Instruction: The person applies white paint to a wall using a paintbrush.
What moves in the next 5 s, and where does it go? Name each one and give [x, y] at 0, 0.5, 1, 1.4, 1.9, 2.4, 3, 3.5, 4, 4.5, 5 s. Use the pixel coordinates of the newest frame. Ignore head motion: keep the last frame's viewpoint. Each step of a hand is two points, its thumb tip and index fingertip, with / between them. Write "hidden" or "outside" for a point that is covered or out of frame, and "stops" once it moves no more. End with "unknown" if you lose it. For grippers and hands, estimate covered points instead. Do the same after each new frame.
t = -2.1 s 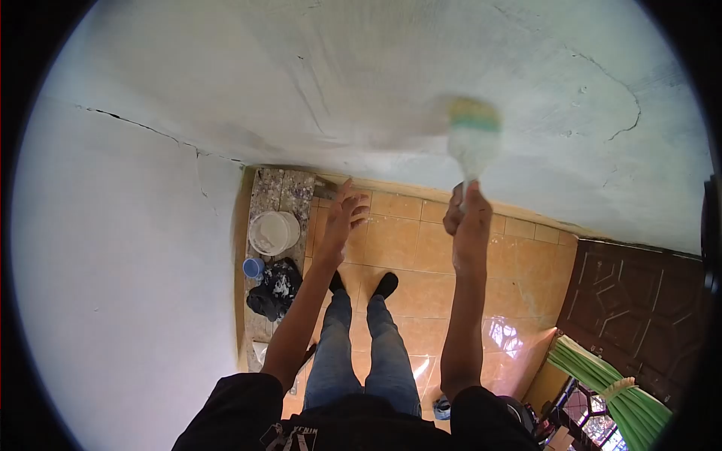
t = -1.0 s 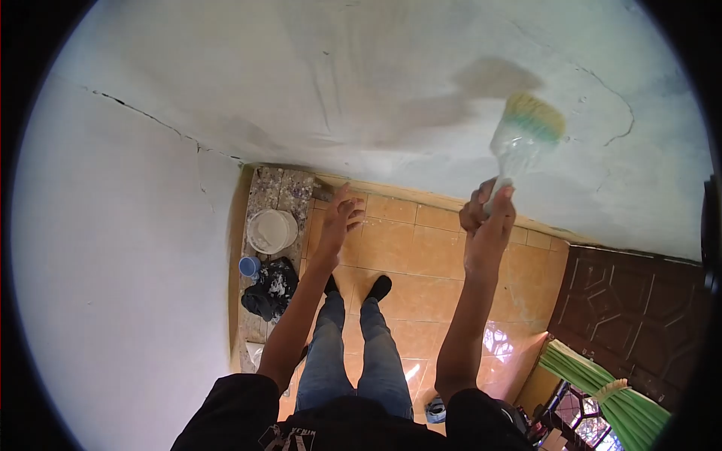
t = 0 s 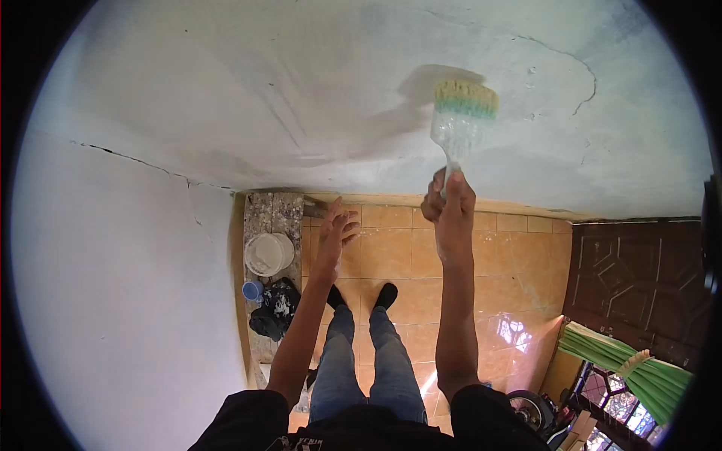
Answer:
wide paintbrush with white handle and green-yellow bristles: [459, 133] [408, 189] [436, 127] [409, 188] [431, 147] [411, 183] [420, 172] [409, 182] [300, 223] [256, 257] [258, 255]
left hand: [345, 215]/[339, 200] [342, 221]/[338, 206] [353, 221]/[349, 208] [344, 224]/[339, 212] [354, 222]/[349, 210] [349, 229]/[345, 215] [358, 228]/[356, 216] [341, 243]/[340, 232] [284, 277]/[288, 268] [255, 282]/[253, 278] [260, 276]/[255, 272]
right hand: [459, 168]/[437, 191] [412, 202]/[405, 217] [439, 154]/[424, 180] [414, 201]/[403, 216] [436, 167]/[422, 189] [416, 194]/[406, 209] [423, 189]/[414, 209] [415, 202]/[403, 221] [313, 241]/[313, 256] [264, 262]/[273, 253] [260, 258]/[269, 253]

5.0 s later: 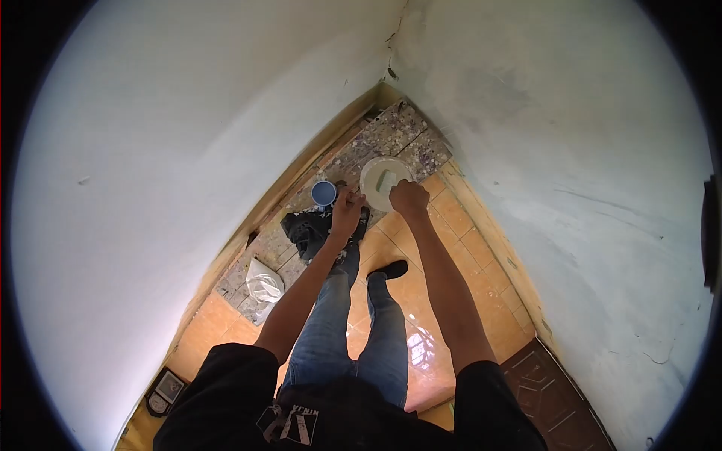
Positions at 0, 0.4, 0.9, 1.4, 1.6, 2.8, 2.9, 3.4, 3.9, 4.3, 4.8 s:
wide paintbrush with white handle and green-yellow bristles: [389, 184] [386, 179] [385, 183] [387, 182] [389, 181] [386, 180] [386, 181] [387, 180] [389, 186] [395, 198] [396, 198]
right hand: [391, 190]/[401, 191] [392, 186]/[398, 187] [391, 187]/[397, 187] [394, 188]/[399, 189] [394, 188]/[399, 189] [393, 187]/[398, 187] [393, 187]/[398, 188] [388, 183]/[400, 184] [399, 194]/[407, 200] [404, 218]/[404, 225] [399, 221]/[394, 224]

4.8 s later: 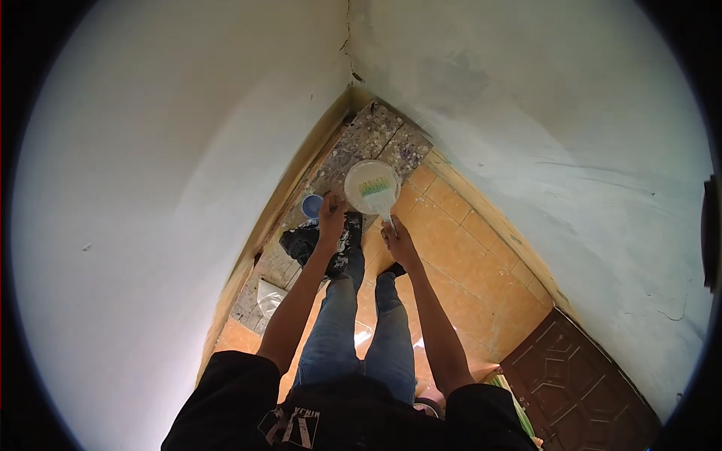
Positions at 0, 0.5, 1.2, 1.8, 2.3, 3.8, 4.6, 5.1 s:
wide paintbrush with white handle and green-yellow bristles: [380, 200] [458, 219] [564, 248] [545, 237] [575, 256] [561, 252] [556, 247] [575, 252]
left hand: [344, 200]/[338, 192] [383, 212]/[380, 199] [479, 261]/[477, 248] [484, 265]/[480, 253] [488, 269]/[485, 258] [497, 270]/[495, 259] [507, 272]/[503, 261] [511, 278]/[508, 267]
right hand: [386, 222]/[383, 225] [456, 242]/[444, 245] [561, 261]/[549, 258] [538, 252]/[526, 255] [567, 270]/[557, 273] [556, 264]/[545, 269] [553, 259]/[541, 262] [569, 268]/[556, 268]

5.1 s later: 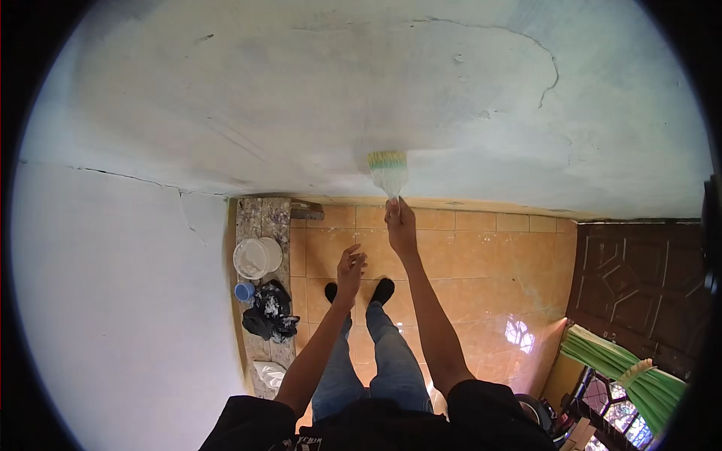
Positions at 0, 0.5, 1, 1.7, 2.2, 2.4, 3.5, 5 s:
wide paintbrush with white handle and green-yellow bristles: [390, 179] [379, 186] [347, 81] [361, 166] [385, 149] [380, 183] [374, 214] [376, 187]
left hand: [364, 255]/[361, 247] [349, 268]/[346, 260] [314, 238]/[316, 224] [287, 241]/[290, 225] [290, 232]/[295, 213] [298, 238]/[300, 220] [304, 196]/[305, 182] [352, 220]/[350, 215]
right hand: [394, 200]/[387, 211] [385, 202]/[376, 214] [356, 146]/[337, 190] [370, 188]/[356, 208] [384, 179]/[376, 203] [380, 201]/[372, 221] [379, 224]/[374, 238] [380, 196]/[372, 206]

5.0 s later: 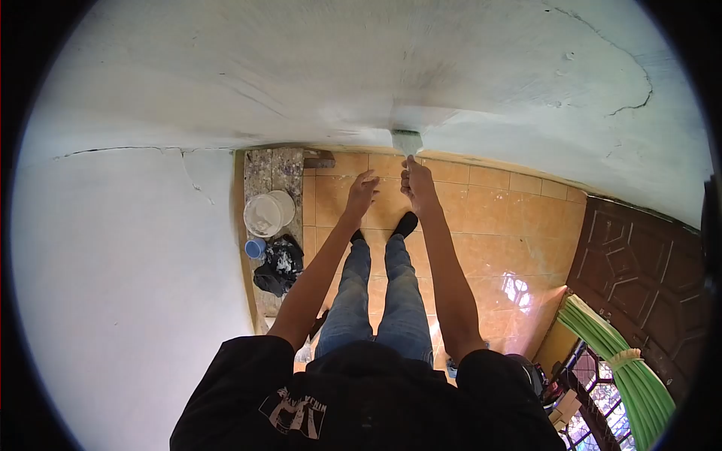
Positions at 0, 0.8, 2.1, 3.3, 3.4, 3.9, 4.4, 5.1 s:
wide paintbrush with white handle and green-yellow bristles: [407, 145] [397, 154] [404, 155] [401, 153] [402, 151] [410, 137] [404, 149] [400, 168]
left hand: [378, 178]/[374, 172] [376, 176]/[375, 172] [376, 179]/[374, 173] [360, 218]/[360, 208] [359, 219]/[359, 209] [363, 224]/[362, 212] [330, 219]/[332, 209] [340, 245]/[344, 233]
right hand: [412, 155]/[402, 165] [398, 172]/[388, 182] [407, 167]/[398, 177] [407, 165]/[397, 179] [411, 169]/[399, 185] [410, 163]/[400, 175] [414, 169]/[396, 188] [402, 186]/[390, 196]

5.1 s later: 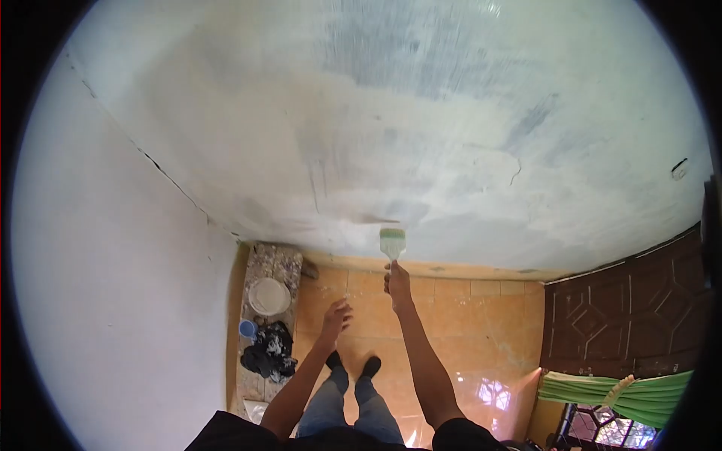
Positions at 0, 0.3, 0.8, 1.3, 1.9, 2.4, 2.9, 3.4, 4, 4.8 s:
wide paintbrush with white handle and green-yellow bristles: [393, 248] [433, 172] [421, 220] [451, 157] [389, 217] [386, 149] [356, 205] [417, 162] [410, 198] [421, 222]
left hand: [347, 305]/[348, 300] [344, 310]/[343, 302] [353, 286]/[352, 276] [346, 245]/[345, 235] [317, 196]/[321, 191] [306, 183]/[312, 180] [297, 192]/[305, 187] [310, 208]/[318, 204] [344, 208]/[349, 203] [377, 202]/[380, 197]
right hand: [394, 259]/[385, 269] [442, 198]/[422, 213] [421, 239]/[412, 249] [458, 187]/[444, 211] [393, 235]/[385, 247] [387, 177]/[374, 197] [360, 224]/[350, 236] [413, 184]/[397, 201] [422, 216]/[407, 231] [425, 236]/[417, 248]

